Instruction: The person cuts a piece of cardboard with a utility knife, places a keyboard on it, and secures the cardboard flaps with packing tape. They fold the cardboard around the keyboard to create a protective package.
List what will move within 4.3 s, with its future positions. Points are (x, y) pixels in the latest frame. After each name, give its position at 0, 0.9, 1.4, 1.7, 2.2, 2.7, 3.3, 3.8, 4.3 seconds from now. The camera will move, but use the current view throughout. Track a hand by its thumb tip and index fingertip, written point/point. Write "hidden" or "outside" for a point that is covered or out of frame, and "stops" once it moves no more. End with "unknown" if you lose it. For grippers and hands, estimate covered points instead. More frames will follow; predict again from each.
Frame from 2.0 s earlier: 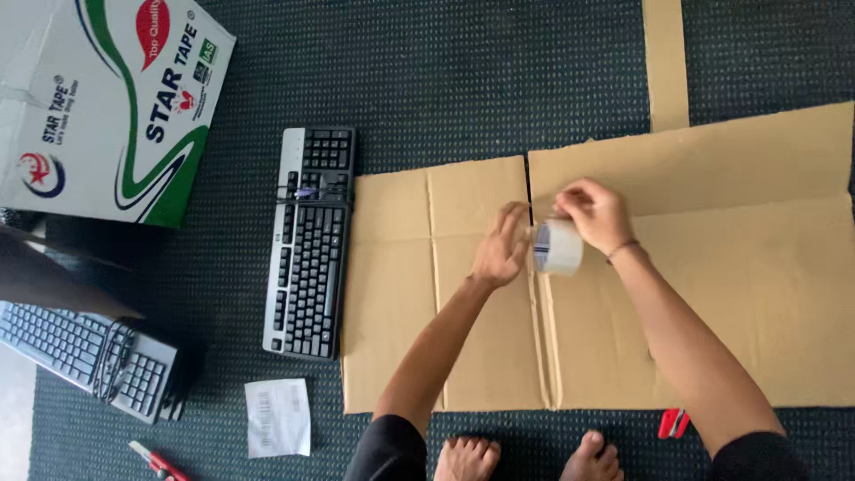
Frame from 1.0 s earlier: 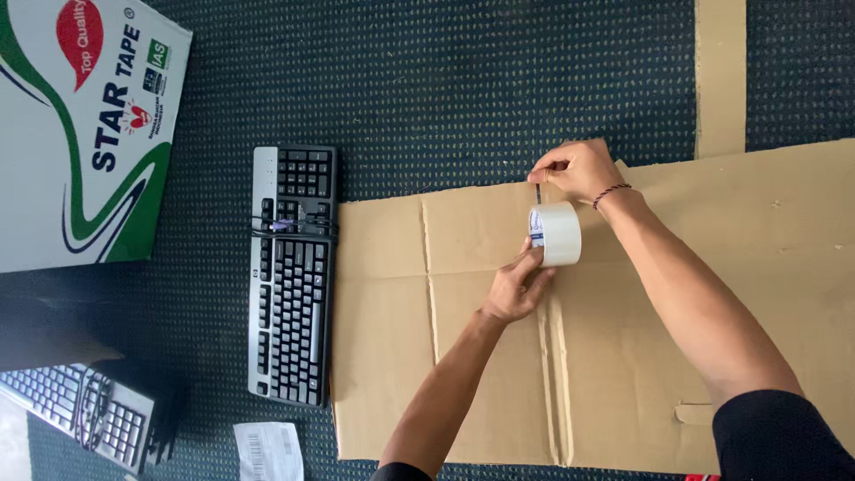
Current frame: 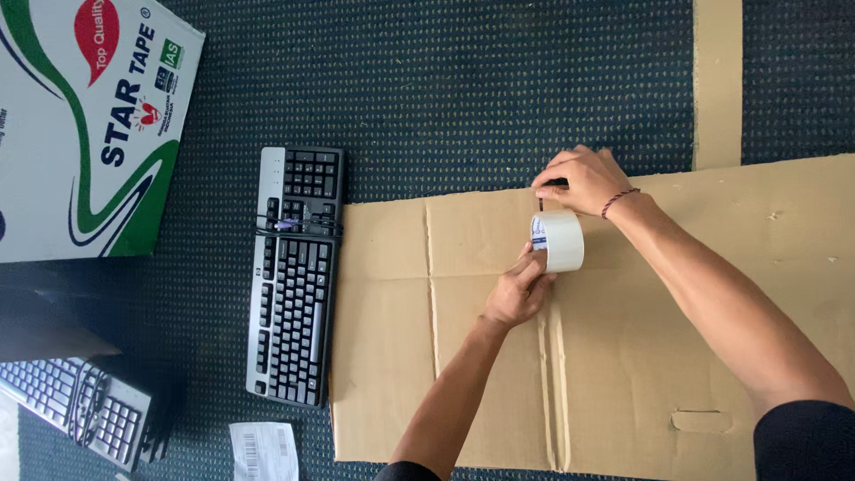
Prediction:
roll of clear packing tape: (557, 240) (557, 242) (554, 232) (552, 225) (547, 229) (543, 238) (565, 423) outside outside
black and silver HP keyboard: (295, 275) (295, 275) (295, 275) (293, 274) (249, 261) stops
left hand: (551, 276)/(552, 260) (547, 275)/(550, 255) (522, 268)/(536, 238) (360, 301)/(357, 275) (522, 163)/(526, 122) (548, 196)/(551, 117) (547, 197)/(559, 143) (541, 188)/(557, 149) (553, 191)/(561, 181)
right hand: (541, 195)/(541, 188) (536, 195)/(534, 185) (556, 222)/(560, 222) (554, 228)/(547, 225) (545, 232)/(537, 232) (543, 238)/(533, 234) (563, 417)/(554, 411) outside (552, 471)/outside

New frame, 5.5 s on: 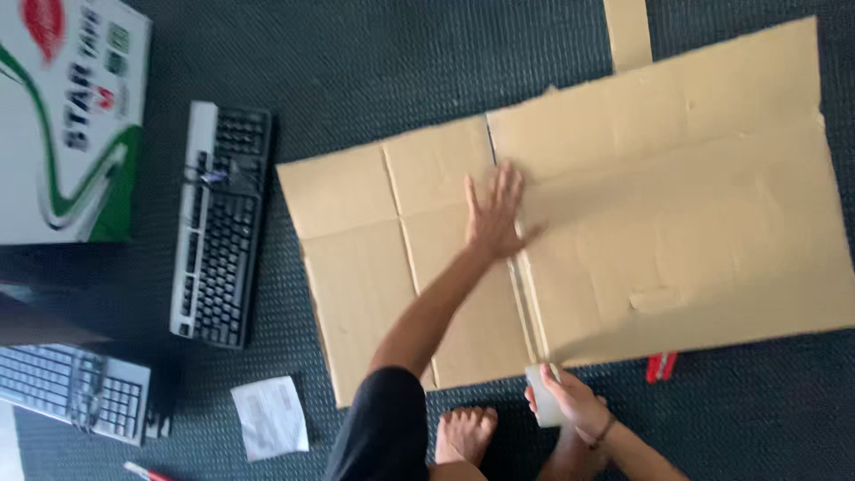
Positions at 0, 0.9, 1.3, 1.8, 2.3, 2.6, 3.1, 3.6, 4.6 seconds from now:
roll of clear packing tape: (545, 394) (546, 385) (549, 384) (550, 350) (548, 364) (548, 373) (552, 369) (572, 345) (660, 475)
large flattened Dell cardboard sheet: (572, 224) (572, 224) (573, 230) (584, 202) (588, 203) (590, 210) (593, 206) (595, 212) (633, 297)
left hand: (544, 233)/(516, 177) (511, 400)/(506, 322) (510, 375)/(520, 338) (505, 341)/(505, 336) (513, 350)/(507, 339) (515, 353)/(515, 338) (524, 351)/(512, 340) (548, 321)/(552, 268) (550, 220)/(535, 186)
right hand: (545, 366)/(530, 382) (547, 356)/(531, 380) (551, 360)/(538, 370) (553, 333)/(540, 338) (549, 338)/(532, 345) (547, 345)/(530, 353) (553, 348)/(537, 349) (579, 345)/(573, 321) outside/(655, 430)

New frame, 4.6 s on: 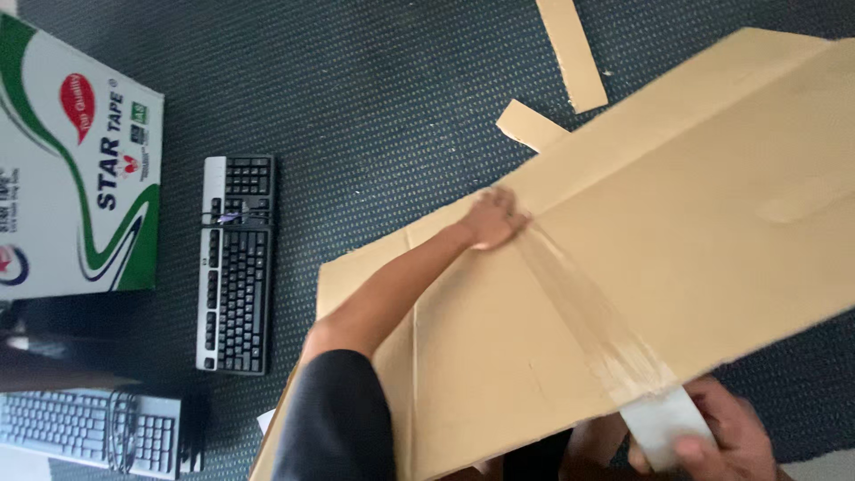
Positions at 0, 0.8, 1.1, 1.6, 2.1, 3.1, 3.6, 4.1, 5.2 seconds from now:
roll of clear packing tape: (668, 428) (683, 400) (521, 189) outside (405, 41) (495, 202) (524, 354) (527, 355) (524, 367)
large flattened Dell cardboard sheet: (615, 267) (617, 256) (521, 216) (518, 111) (499, 127) (534, 196) stops
left hand: (533, 216)/(516, 190) outside/(498, 400) (310, 191)/(366, 160) (293, 31)/(263, 49) (341, 88)/(300, 50) (500, 251)/(490, 225) (488, 252)/(479, 216) (493, 191)/(458, 171) (492, 162)/(478, 128)
right hand: (684, 435)/(658, 387) (718, 400)/(664, 356) (566, 202)/(543, 164) outside outside/(380, 15) (492, 182)/(485, 197) (524, 332)/(513, 347) (520, 323)/(512, 351) (519, 338)/(509, 359)

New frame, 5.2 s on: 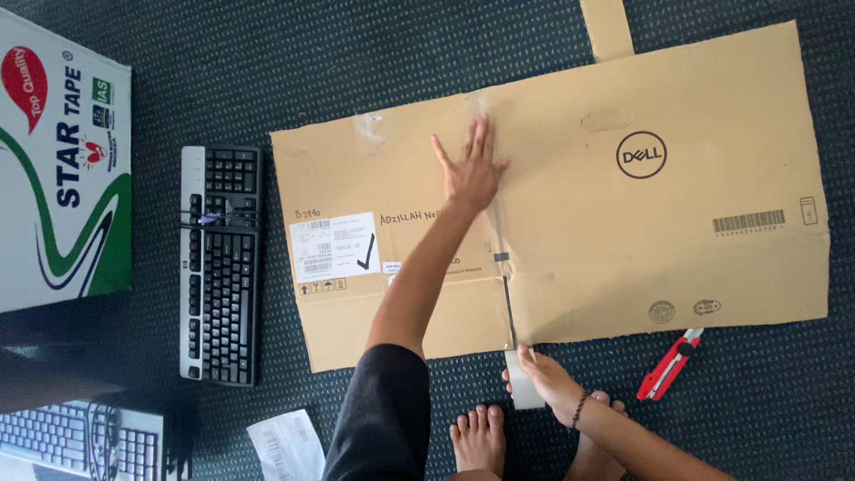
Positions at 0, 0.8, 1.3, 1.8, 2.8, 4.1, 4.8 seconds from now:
roll of clear packing tape: (525, 378) (533, 381) (532, 367) (534, 363) (534, 400) (524, 396) (525, 398)
large red utility knife: (669, 365) (669, 365) (669, 365) (669, 365) (669, 365) (689, 373) (553, 387)
left hand: (505, 158)/(492, 119) (524, 214)/(521, 187) (544, 248)/(545, 229) (551, 274)/(544, 245) (537, 367)/(515, 361) (511, 348)/(530, 365) (510, 366)/(509, 362)
right hand: (521, 348)/(510, 368) (519, 342)/(513, 368) (523, 328)/(517, 353) (528, 329)/(520, 352) (501, 311)/(506, 305) (674, 370)/(712, 365) (578, 359)/(567, 341)

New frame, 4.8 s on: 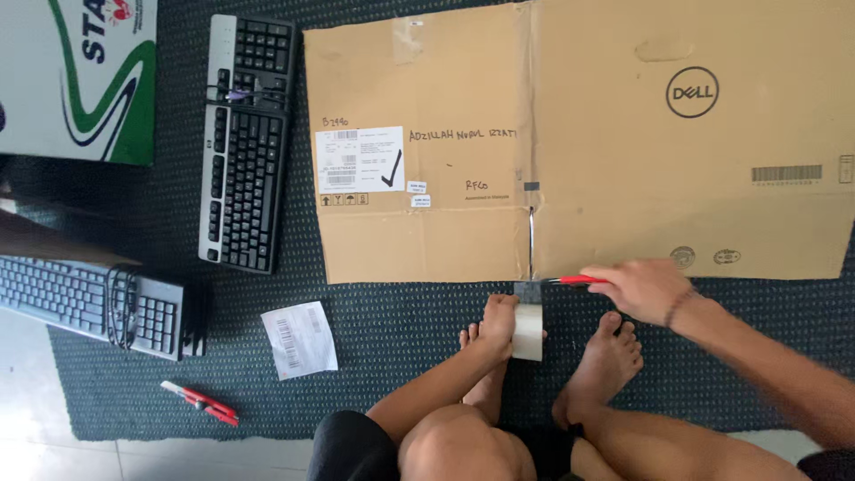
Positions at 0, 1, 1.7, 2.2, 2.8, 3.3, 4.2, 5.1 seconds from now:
roll of clear packing tape: (528, 331) (438, 300) (469, 235) (479, 191) (480, 187) (481, 254) (555, 169) (534, 148)
large flattened Dell cardboard sheet: (588, 138) (588, 138) (600, 114) (613, 86) (618, 84) (592, 129) stops
large red utility knife: (585, 279) (720, 294) stops
left hand: (517, 300)/(516, 298) (417, 287)/(417, 286) (493, 282)/(503, 261) (499, 241)/(512, 227) (499, 245)/(506, 229) (498, 298)/(505, 284) (564, 167)/(549, 116) (546, 135)/(543, 133)
right hand: (593, 287)/(584, 270) (600, 299)/(593, 298) (618, 250)/(610, 247) (563, 238)/(560, 232) (591, 208)/(610, 191) (554, 269)/(545, 263) (540, 36)/(553, 31) (518, 18)/(531, 5)

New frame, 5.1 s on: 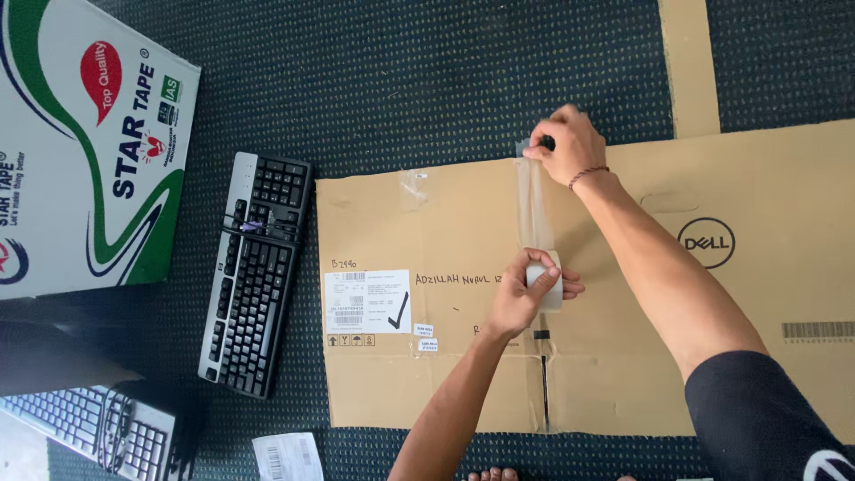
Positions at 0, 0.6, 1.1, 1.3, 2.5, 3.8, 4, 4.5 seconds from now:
roll of clear packing tape: (542, 282) (550, 295) (562, 312) (558, 309) (537, 258) (564, 272) (565, 268) (563, 265)
large flattened Dell cardboard sheet: (601, 290) (601, 290) (614, 313) (613, 313) (611, 273) stops
left hand: (555, 271)/(552, 267) (564, 293)/(560, 291) (578, 317)/(573, 315) (572, 313)/(568, 310) (555, 275)/(517, 227) (528, 402)/(527, 328) (547, 426)/(537, 335) (541, 413)/(569, 349)
right hand: (527, 152)/(539, 142) (540, 165)/(542, 161) (579, 164)/(568, 161) (580, 164)/(570, 161) (525, 167)/(544, 152) (550, 270)/(550, 265) (553, 264)/(550, 259) (554, 262)/(549, 259)

